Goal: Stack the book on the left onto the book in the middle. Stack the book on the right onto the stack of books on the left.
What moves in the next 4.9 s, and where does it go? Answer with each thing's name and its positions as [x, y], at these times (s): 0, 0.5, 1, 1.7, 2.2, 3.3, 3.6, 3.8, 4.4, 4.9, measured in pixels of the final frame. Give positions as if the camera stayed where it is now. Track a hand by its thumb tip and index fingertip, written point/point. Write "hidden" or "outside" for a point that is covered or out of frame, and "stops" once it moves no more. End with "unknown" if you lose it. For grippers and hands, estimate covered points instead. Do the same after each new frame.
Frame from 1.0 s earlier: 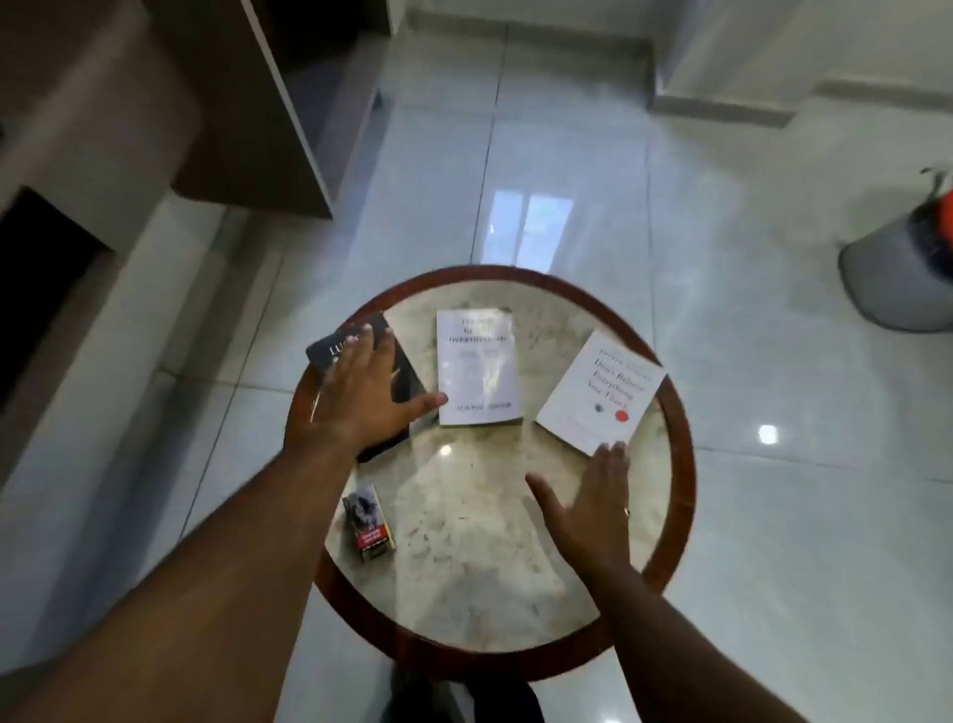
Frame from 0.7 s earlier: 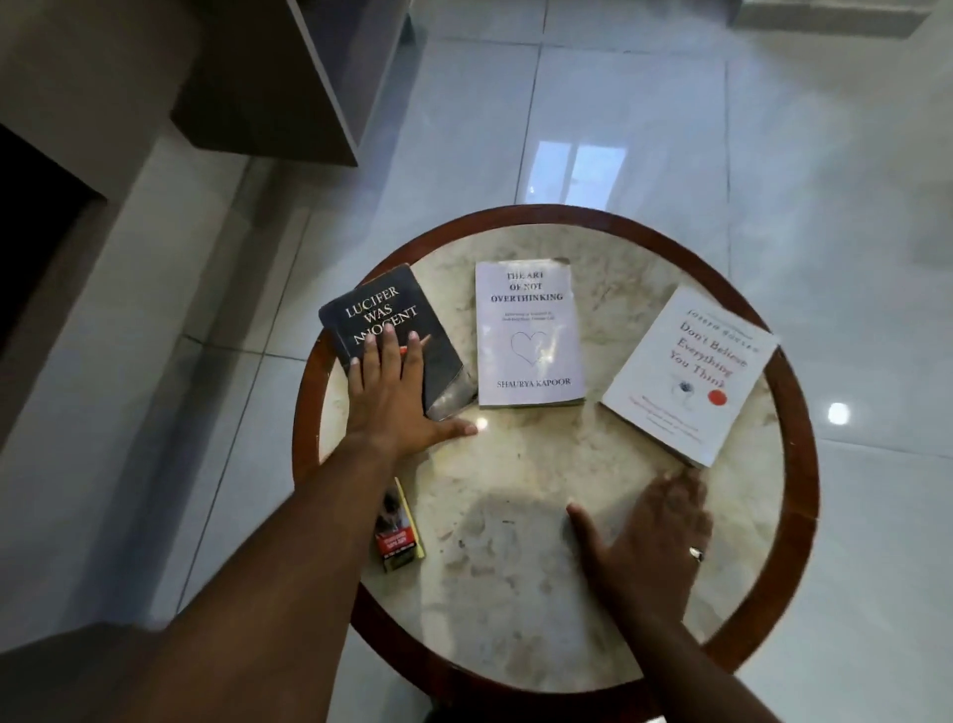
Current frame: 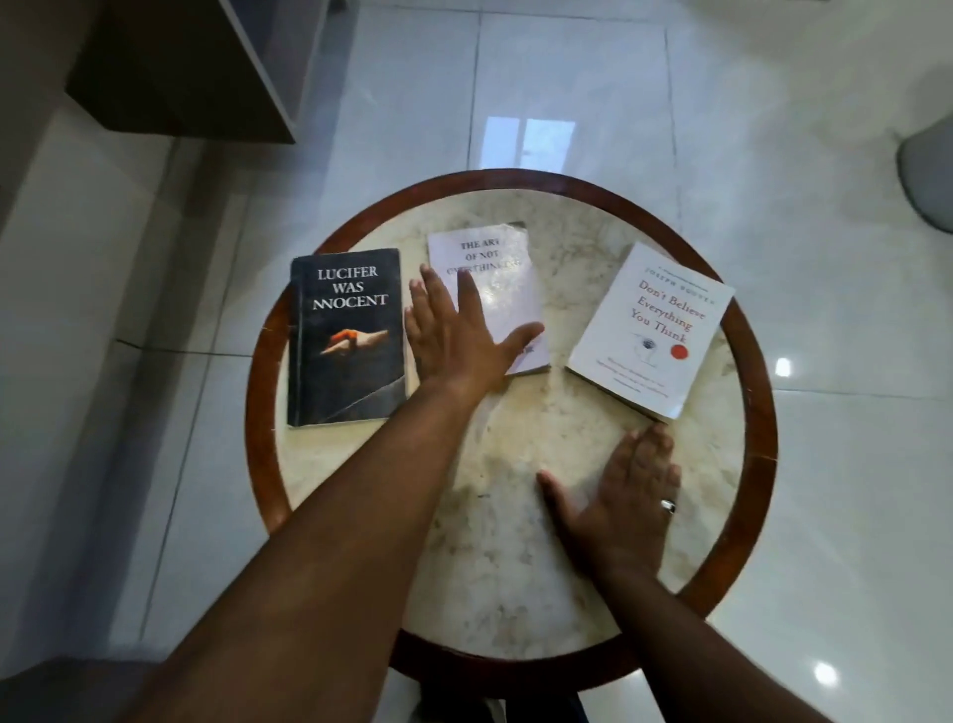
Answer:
black book, Lucifer Was Innocent: [347, 337] [347, 337] [347, 337] [347, 337] [347, 337] [347, 337] [347, 337] [347, 337] [347, 337] [368, 320]
lavender book, The Art of Not Overthinking: [488, 301] [505, 304] [349, 345] [378, 328] [375, 331] [375, 331] [375, 331] [375, 331] hidden hidden
white book, Don't Believe Everything You Think: [652, 331] [652, 331] [652, 331] [652, 331] [652, 331] [477, 291] [353, 316] [363, 323] [380, 330] [402, 335]
left hand: [541, 327]/[459, 267] [567, 349]/[484, 265] [423, 353]/[306, 296] [446, 345]/[348, 298] [622, 368]/[538, 278] [530, 338]/[427, 238] [414, 334]/[291, 277] [432, 346]/[314, 298] [437, 325]/[319, 312] [361, 257]/[353, 316]
right hand: [546, 474]/[637, 434] [547, 473]/[638, 435] [554, 501]/[643, 463] [551, 473]/[638, 435] [601, 485]/[680, 446] [556, 481]/[628, 425] [549, 481]/[614, 418] [549, 480]/[612, 419] [548, 451]/[603, 409] [435, 256]/[444, 307]

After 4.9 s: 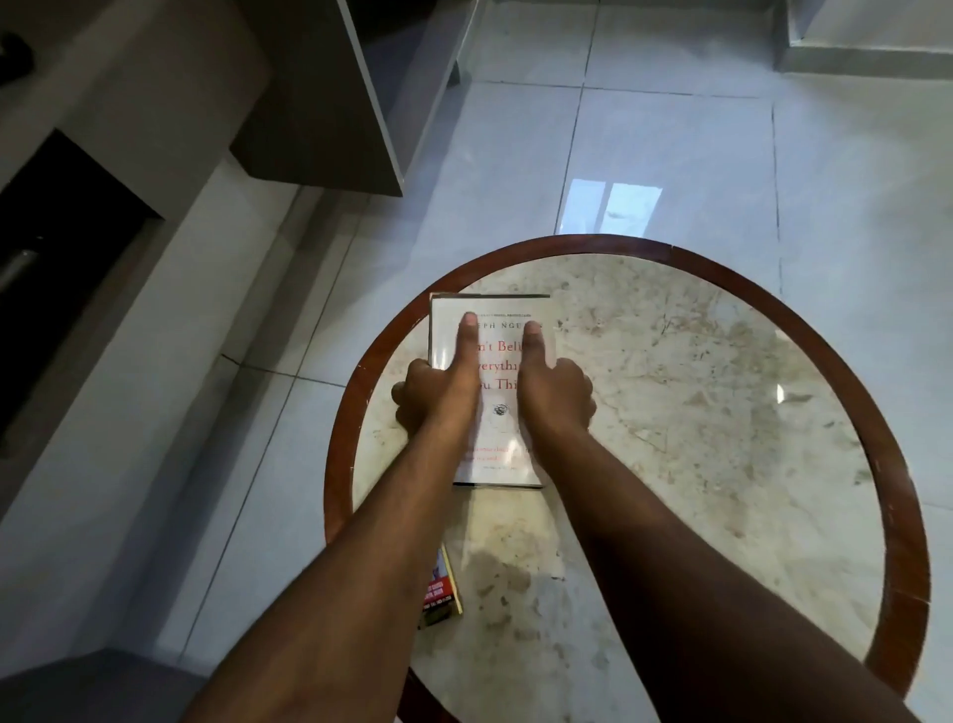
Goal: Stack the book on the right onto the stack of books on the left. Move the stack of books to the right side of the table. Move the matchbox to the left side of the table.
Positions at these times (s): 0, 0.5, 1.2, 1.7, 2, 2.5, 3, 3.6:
black book, Lucifer Was Innocent: [490, 386] [678, 327] [779, 423] [779, 436] stops
white book, Don't Believe Everything You Think: [493, 391] [622, 391] [758, 434] [773, 445] [782, 439] stops
small red and yellow matchbox: [436, 586] [436, 586] [436, 586] [436, 586] [436, 586] [443, 597] [487, 441] [491, 459]
left hand: [467, 311]/[445, 365] [596, 360]/[562, 321] [730, 383]/[688, 406] [737, 409]/[698, 421] [663, 518]/[571, 427] [469, 629]/[437, 519] [490, 493]/[486, 383] [495, 533]/[488, 405]
right hand: [538, 317]/[535, 366] [684, 369]/[677, 350] [845, 370]/[825, 398] [828, 396]/[832, 414] [864, 546]/[894, 524] [612, 666]/[665, 579] [613, 660]/[671, 573] [615, 665]/[679, 575]

